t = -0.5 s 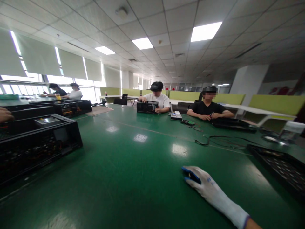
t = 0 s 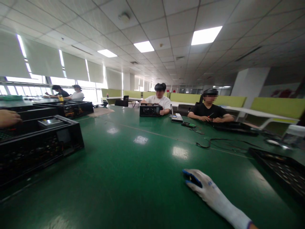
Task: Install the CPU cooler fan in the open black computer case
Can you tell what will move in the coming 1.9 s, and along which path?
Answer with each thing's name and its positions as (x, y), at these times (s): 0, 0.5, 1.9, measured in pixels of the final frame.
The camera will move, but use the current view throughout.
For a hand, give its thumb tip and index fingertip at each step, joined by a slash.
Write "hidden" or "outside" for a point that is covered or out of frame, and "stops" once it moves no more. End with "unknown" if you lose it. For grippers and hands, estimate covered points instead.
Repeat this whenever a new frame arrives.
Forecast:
open black computer case: (151, 111) (151, 111) outside
small screwdriver: (191, 178) (194, 171) (240, 172)
right hand: (193, 187)/(186, 178) (200, 185)/(189, 178) (239, 184)/(226, 162)

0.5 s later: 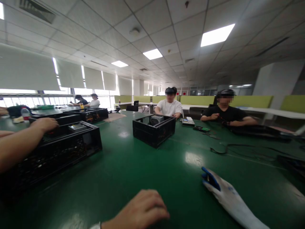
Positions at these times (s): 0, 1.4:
open black computer case: (154, 129) (168, 219)
small screwdriver: (209, 178) (257, 178)
right hand: (216, 194)/(204, 185) (255, 189)/(242, 167)

